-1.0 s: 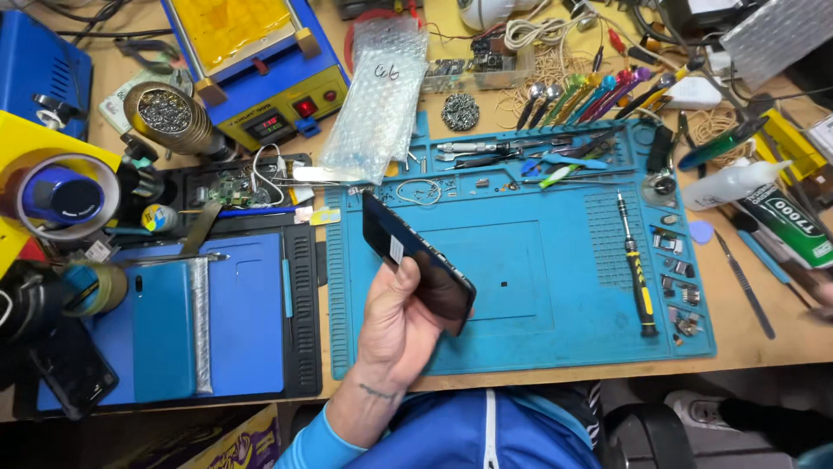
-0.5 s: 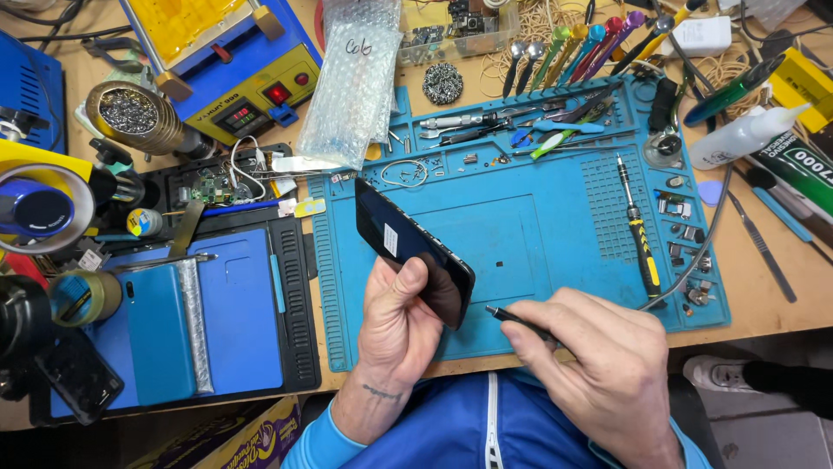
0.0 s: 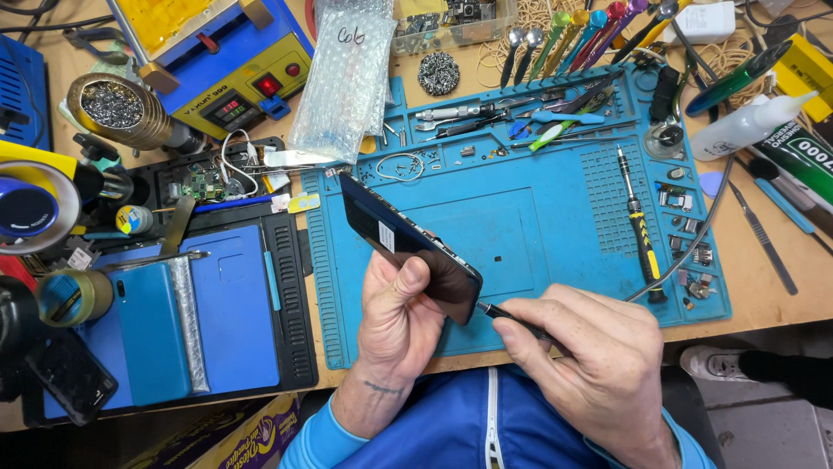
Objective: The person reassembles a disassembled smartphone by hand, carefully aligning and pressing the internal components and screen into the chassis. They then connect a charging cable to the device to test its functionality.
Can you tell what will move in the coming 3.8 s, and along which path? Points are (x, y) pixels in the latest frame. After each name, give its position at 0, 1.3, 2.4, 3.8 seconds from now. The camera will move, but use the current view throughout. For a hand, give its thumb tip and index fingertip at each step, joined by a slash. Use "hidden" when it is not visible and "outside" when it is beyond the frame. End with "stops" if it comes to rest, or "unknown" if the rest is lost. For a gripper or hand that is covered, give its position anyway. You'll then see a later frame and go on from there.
black smartphone with white sticker: (410, 248) (382, 248) (394, 241) (394, 241)
gray charging cable with black plug: (683, 261) (679, 251) (609, 297) (609, 297)
right hand: (497, 325)/(507, 315) (488, 314)/(497, 309) (429, 380)/(428, 387) (438, 364)/(429, 372)

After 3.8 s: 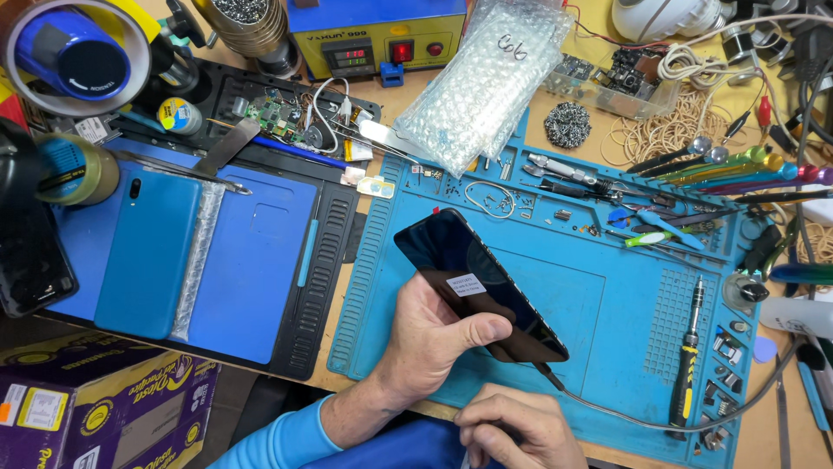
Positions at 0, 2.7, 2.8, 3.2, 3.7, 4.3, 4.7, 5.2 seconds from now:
right hand: (472, 429)/(456, 431) (536, 449)/(538, 450) (448, 449)/outside (450, 430)/(449, 447) (451, 419)/(447, 433) stops

